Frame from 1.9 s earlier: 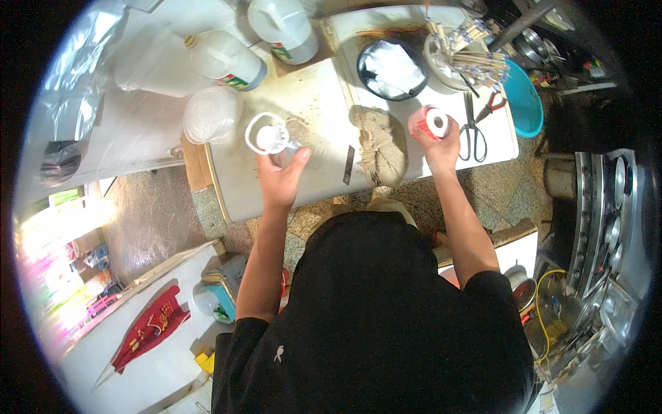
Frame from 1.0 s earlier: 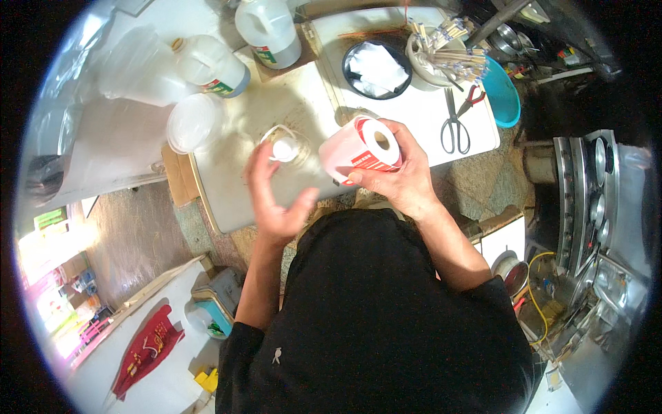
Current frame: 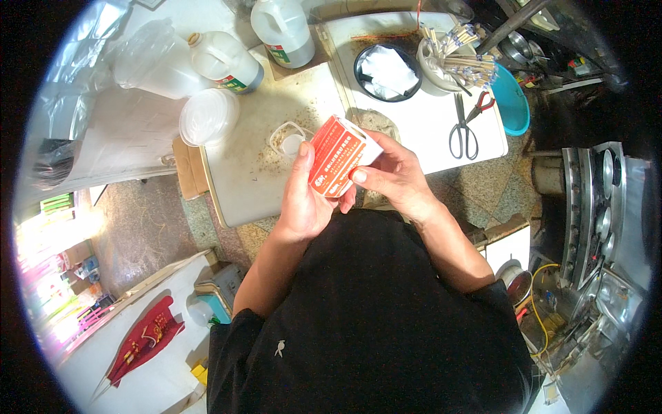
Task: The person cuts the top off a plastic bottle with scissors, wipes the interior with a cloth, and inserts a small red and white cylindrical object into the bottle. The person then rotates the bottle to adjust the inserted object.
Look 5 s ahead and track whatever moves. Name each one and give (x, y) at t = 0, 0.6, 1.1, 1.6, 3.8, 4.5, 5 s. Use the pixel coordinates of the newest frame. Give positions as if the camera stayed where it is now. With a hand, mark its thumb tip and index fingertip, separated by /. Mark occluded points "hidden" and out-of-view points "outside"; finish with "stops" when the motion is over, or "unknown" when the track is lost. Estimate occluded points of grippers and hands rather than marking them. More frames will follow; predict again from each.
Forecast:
clear plastic bottle with white cap and handle: (293, 142) (293, 142) (293, 142) (293, 142) (293, 142) (310, 147) (319, 154)
roll of red and white labels: (342, 155) (352, 156) (345, 187) (351, 205) (362, 175) (354, 159) (349, 161)
left hand: (296, 142)/(347, 140) (296, 151)/(350, 143) (323, 160)/(351, 161) (271, 161)/(351, 160) (311, 164)/(282, 133) (268, 129)/(287, 128) (277, 139)/(301, 133)
right hand: (353, 176)/(347, 136) (355, 178)/(353, 140) (402, 178)/(371, 112) (375, 241)/(339, 154) (359, 198)/(368, 153) (353, 194)/(361, 135) (355, 199)/(348, 141)

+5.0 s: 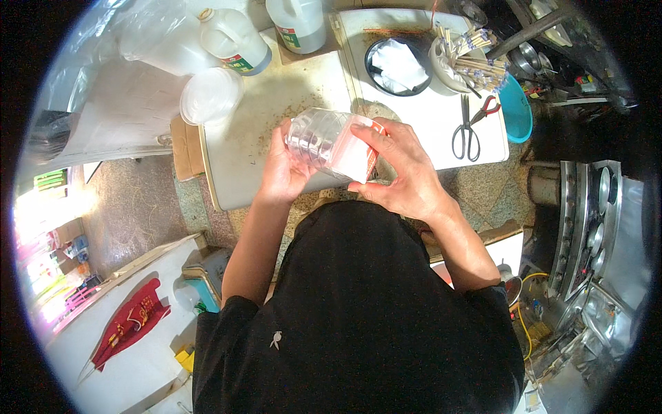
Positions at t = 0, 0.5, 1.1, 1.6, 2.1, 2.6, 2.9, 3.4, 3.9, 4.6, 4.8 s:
clear plastic bottle with white cap and handle: (323, 140) (318, 135) (320, 144) (301, 170) (287, 192) (325, 192) (327, 161) (331, 148) (316, 146) (311, 141) (312, 142)
roll of red and white labels: (356, 149) (348, 145) (363, 159) (355, 178) (342, 211) (339, 185) (327, 156) (332, 150) (321, 147) stops
left hand: (281, 122)/(306, 118) (273, 114)/(299, 110) (260, 121)/(265, 105) (221, 170)/(237, 123) (191, 187)/(234, 137) (252, 167)/(303, 133) (260, 124)/(301, 115) (262, 114)/(304, 101) (247, 111)/(293, 99) (283, 125)/(271, 92) (280, 124)/(271, 94)
right hand: (358, 188)/(357, 128) (352, 188)/(364, 120) (378, 171)/(375, 142) (369, 208)/(378, 150) (362, 233)/(373, 183) (356, 224)/(369, 165) (362, 193)/(369, 158) (347, 171)/(348, 166) (339, 171)/(338, 166) (334, 168)/(332, 132) (333, 171)/(329, 133)

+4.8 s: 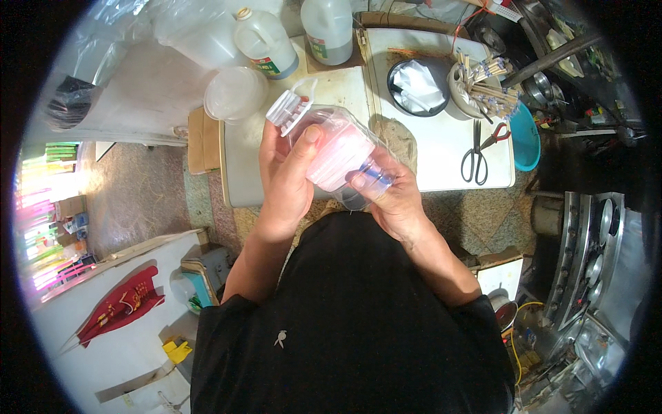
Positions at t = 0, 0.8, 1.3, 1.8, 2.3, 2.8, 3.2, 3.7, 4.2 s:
clear plastic bottle with white cap and handle: (336, 148) (325, 174) (330, 147) (291, 140) (295, 141) (293, 137) (292, 136) (309, 128) (318, 129)
roll of red and white labels: (339, 154) (334, 181) (342, 149) (293, 143) (302, 144) (302, 139) (303, 139) (323, 139) (332, 142)
left hand: (309, 127)/(302, 98) (240, 202)/(330, 109) (290, 136)/(317, 106) (306, 142)/(288, 127) (303, 146)/(286, 132) (300, 139)/(286, 122) (300, 133)/(284, 118) (283, 107)/(290, 106) (282, 102)/(304, 107)
right hand: (351, 178)/(350, 143) (346, 215)/(371, 157) (348, 184)/(362, 139) (359, 172)/(355, 164) (364, 180)/(360, 172) (360, 180)/(356, 174) (359, 178)/(356, 171) (351, 159)/(350, 150) (344, 162)/(344, 159)

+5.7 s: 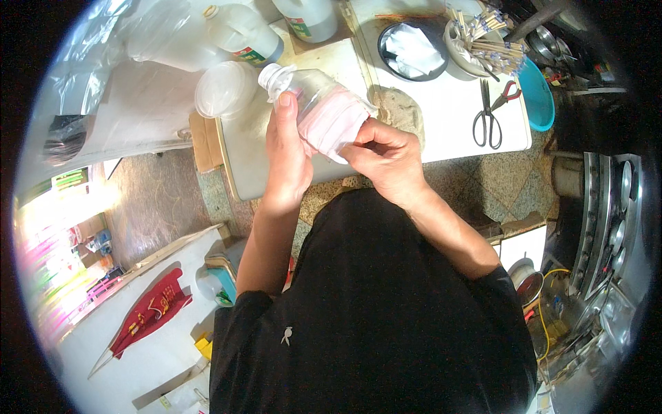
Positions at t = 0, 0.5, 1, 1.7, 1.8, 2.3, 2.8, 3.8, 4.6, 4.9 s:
clear plastic bottle with white cap and handle: (319, 110) (314, 109) (306, 104) (295, 101) (299, 105) (322, 138) (334, 142) (337, 160) (340, 156) (341, 153)
roll of red and white labels: (334, 123) (334, 130) (334, 123) (333, 154) (329, 163) (358, 199) (392, 201) (387, 216) (373, 207) (361, 202)
left hand: (276, 92)/(305, 87) (266, 87)/(291, 80) (281, 98)/(276, 78) (236, 92)/(268, 81) (245, 98)/(279, 84) (264, 131)/(327, 117) (274, 125)/(346, 112) (279, 137)/(332, 137) (302, 160)/(322, 133) (301, 153)/(334, 130)
right hand: (342, 151)/(350, 153) (350, 152)/(349, 148) (345, 139)/(339, 135) (359, 155)/(351, 146) (354, 155)/(343, 144) (366, 170)/(357, 162) (390, 202)/(382, 161) (422, 204)/(380, 169) (394, 213)/(381, 165) (375, 225)/(376, 154)

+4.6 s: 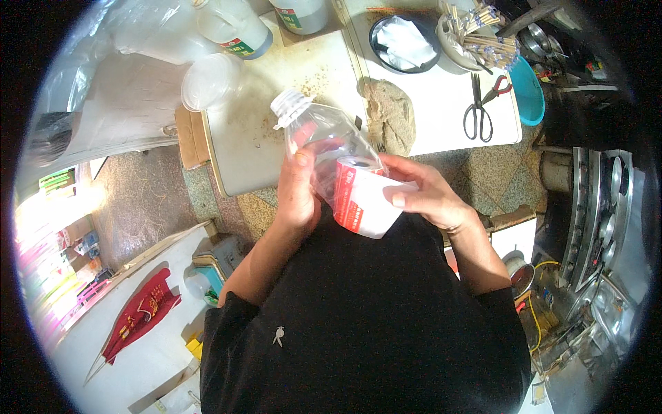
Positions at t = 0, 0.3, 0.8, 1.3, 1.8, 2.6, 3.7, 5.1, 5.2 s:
clear plastic bottle with white cap and handle: (331, 147) (332, 144) (334, 146) (311, 113) (302, 105) (286, 101) (258, 125) (306, 92) (306, 92)
roll of red and white labels: (365, 199) (354, 194) (349, 183) (342, 157) (347, 158) (337, 132) (330, 155) (340, 122) (341, 122)
left hand: (292, 151)/(312, 124) (292, 143)/(325, 121) (293, 147)/(322, 118) (267, 129)/(314, 98) (270, 132)/(300, 92) (251, 121)/(284, 86) (205, 196)/(271, 83) (289, 84)/(266, 59) (290, 84)/(267, 59)
right hand: (388, 204)/(373, 157) (369, 217)/(368, 145) (370, 190)/(361, 141) (366, 163)/(360, 121) (359, 178)/(346, 131) (342, 162)/(352, 108) (340, 186)/(356, 113) (353, 146)/(366, 100) (352, 146)/(364, 101)

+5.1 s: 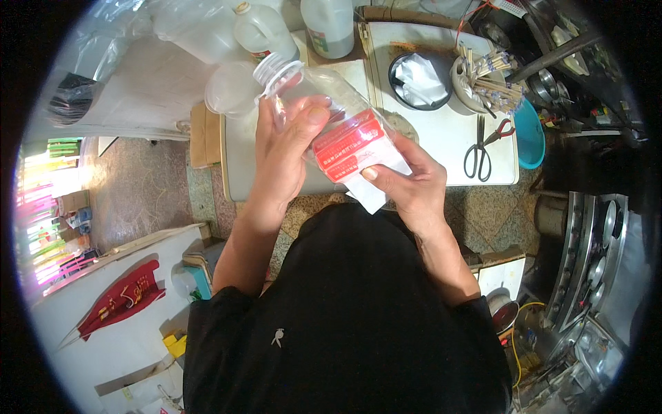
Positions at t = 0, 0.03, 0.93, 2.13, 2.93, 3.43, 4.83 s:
clear plastic bottle with white cap and handle: (329, 116) (329, 116) (327, 122) (336, 157) (335, 146) stops
roll of red and white labels: (354, 148) (354, 148) (350, 145) (346, 170) (349, 167) (354, 166) (349, 170)
left hand: (317, 106)/(298, 78) (318, 107)/(299, 78) (305, 112)/(302, 94) (319, 131)/(334, 131) (322, 129)/(317, 117) (342, 151)/(313, 112) (316, 137)/(308, 112)
right hand: (362, 170)/(379, 131) (362, 170)/(377, 131) (379, 161)/(377, 151) (365, 197)/(362, 196) (362, 186)/(362, 172) (365, 182)/(361, 164) (362, 196)/(357, 173)

